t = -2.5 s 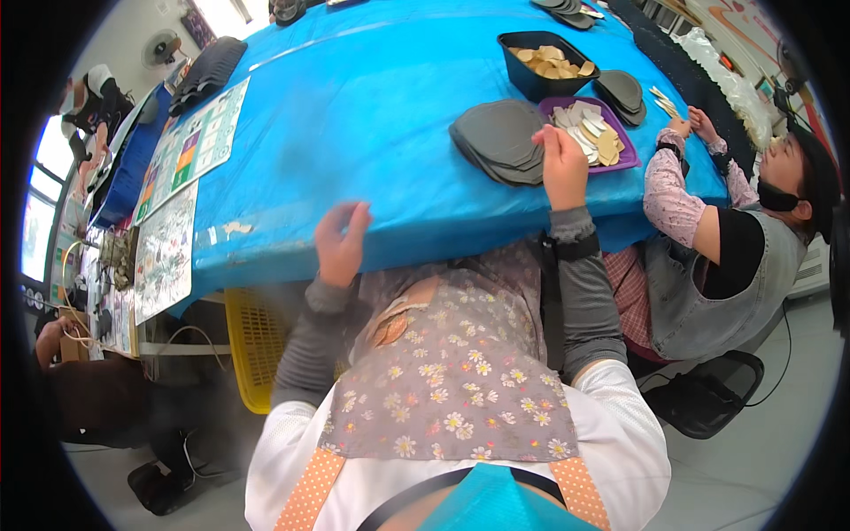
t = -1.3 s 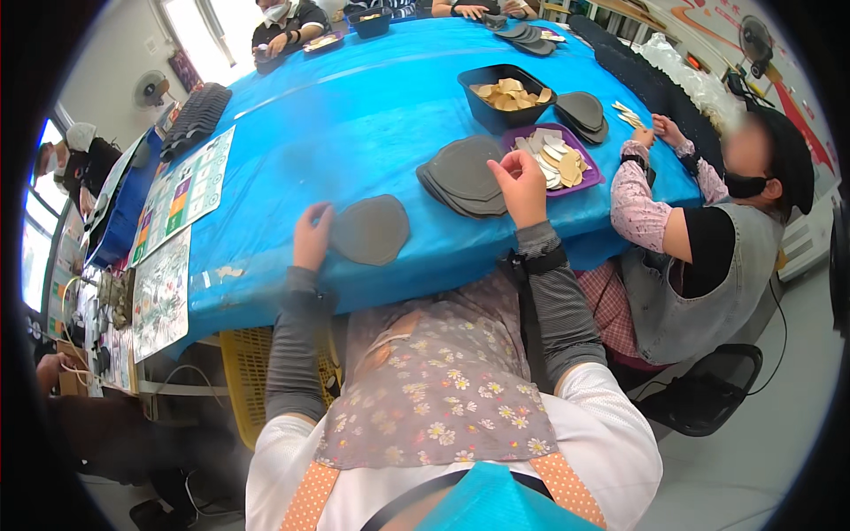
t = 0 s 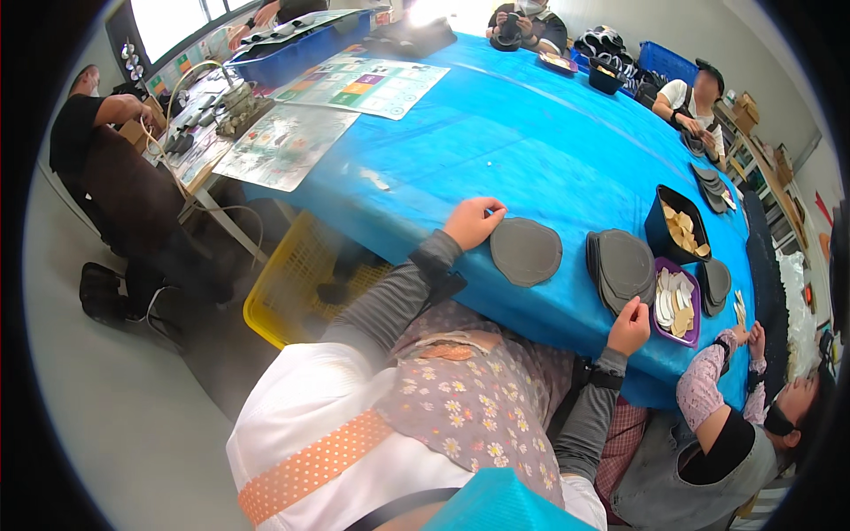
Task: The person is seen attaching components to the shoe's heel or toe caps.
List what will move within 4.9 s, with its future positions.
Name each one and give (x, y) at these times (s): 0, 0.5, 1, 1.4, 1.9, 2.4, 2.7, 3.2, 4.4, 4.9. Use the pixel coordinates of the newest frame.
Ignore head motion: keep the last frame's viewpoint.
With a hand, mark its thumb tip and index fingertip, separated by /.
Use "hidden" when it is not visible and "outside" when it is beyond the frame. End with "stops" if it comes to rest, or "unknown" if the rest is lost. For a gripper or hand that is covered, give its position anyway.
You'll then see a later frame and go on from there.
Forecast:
printed board with green, orange and purple panels: (361, 85) (361, 85) (361, 85) (361, 85) (361, 85) (362, 81) (359, 83) (344, 115) (302, 143) (293, 140)
left hand: (505, 210)/(504, 208) (505, 210)/(504, 209) (506, 210)/(504, 210) (427, 136)/(429, 136) (393, 107)/(390, 108) (398, 101)/(393, 96) (372, 97)/(368, 98) (297, 145)/(283, 146) (251, 185)/(250, 187) (251, 181)/(254, 182)

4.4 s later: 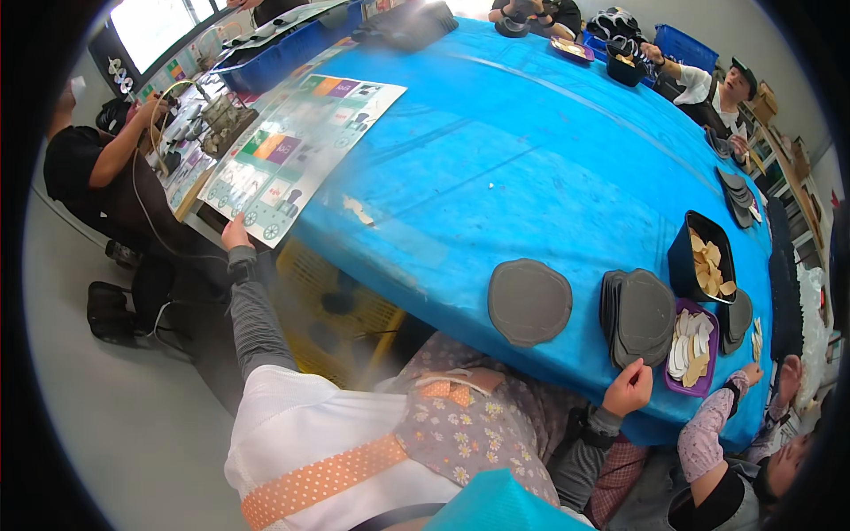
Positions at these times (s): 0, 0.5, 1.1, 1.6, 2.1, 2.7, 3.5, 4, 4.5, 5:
printed board with green, orange and purple panels: (292, 153) (282, 150) (243, 121) (298, 123) (300, 122) (302, 118) (302, 120) (301, 114) (213, 52) (215, 69)
left hand: (237, 207)/(237, 209) (238, 203)/(242, 203) (211, 153)/(218, 142) (284, 176)/(274, 166) (264, 157)/(271, 155) (271, 156)/(264, 153) (272, 154)/(269, 151) (289, 147)/(290, 142) (251, 96)/(230, 87) (252, 95)/(229, 86)

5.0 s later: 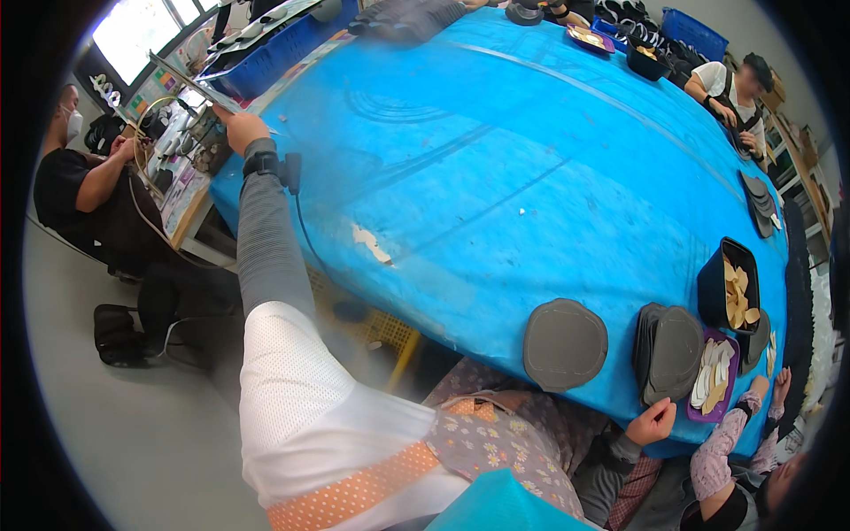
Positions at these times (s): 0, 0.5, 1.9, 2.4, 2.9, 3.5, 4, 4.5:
printed board with green, orange and purple panels: (194, 84) (217, 70) (240, 57) (241, 53) (256, 60) stops
left hand: (237, 110)/(211, 102) (263, 87)/(247, 102) (281, 88)/(248, 88) (287, 91)/(282, 97) (456, 105)/(457, 79) (530, 496)/(578, 453) outside/(514, 517) (533, 470)/(620, 409)

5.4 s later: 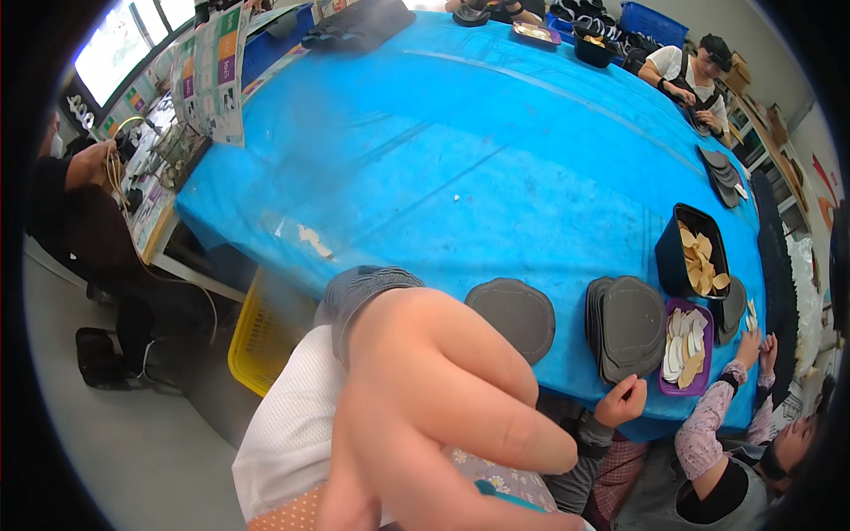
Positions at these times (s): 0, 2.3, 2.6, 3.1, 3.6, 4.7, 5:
left hand: (454, 522)/(472, 503) outside outside unknown

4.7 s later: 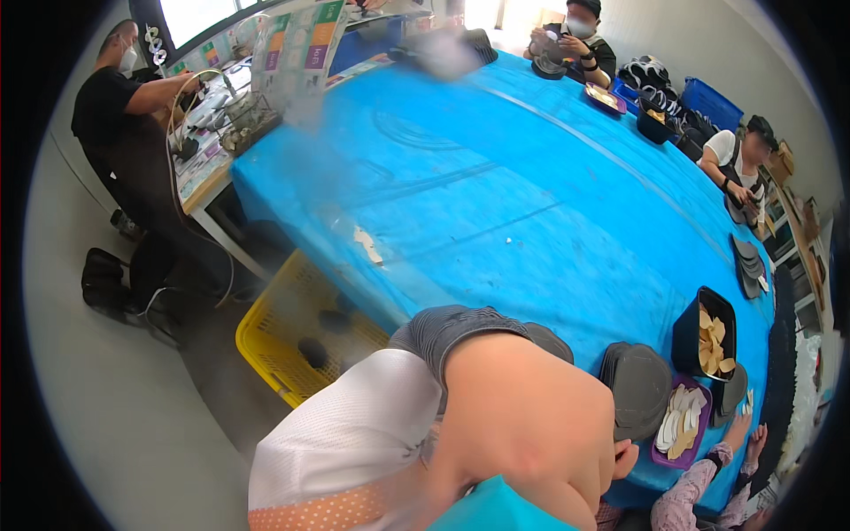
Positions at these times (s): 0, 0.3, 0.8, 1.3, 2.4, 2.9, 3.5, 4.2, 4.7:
left hand: outside outside/(560, 512) outside/(557, 511) outside/(546, 497) outside/(546, 501) outside/(553, 512) outside/(551, 503) outside/(555, 502) unknown

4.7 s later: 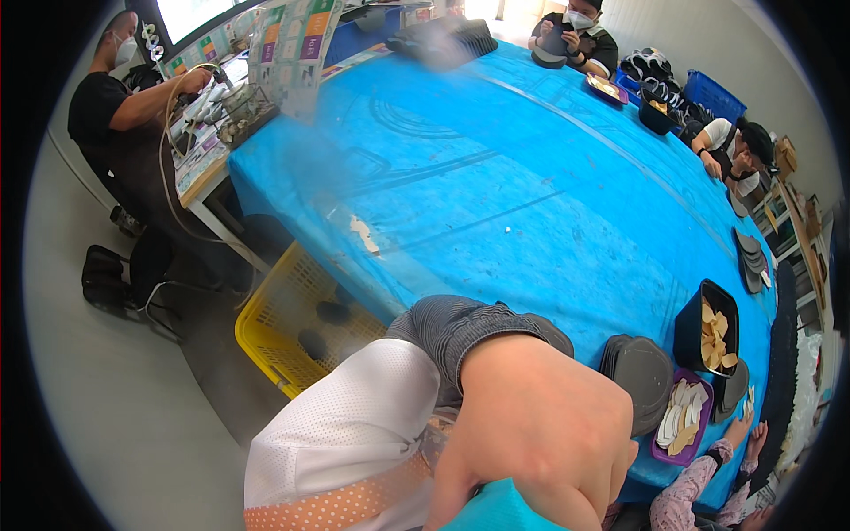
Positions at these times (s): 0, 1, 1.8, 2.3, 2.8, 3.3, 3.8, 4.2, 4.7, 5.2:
printed board holding gray shoe caps: hidden hidden outside outside (470, 39) (454, 45) (461, 66) (467, 91) (480, 111) (528, 146)

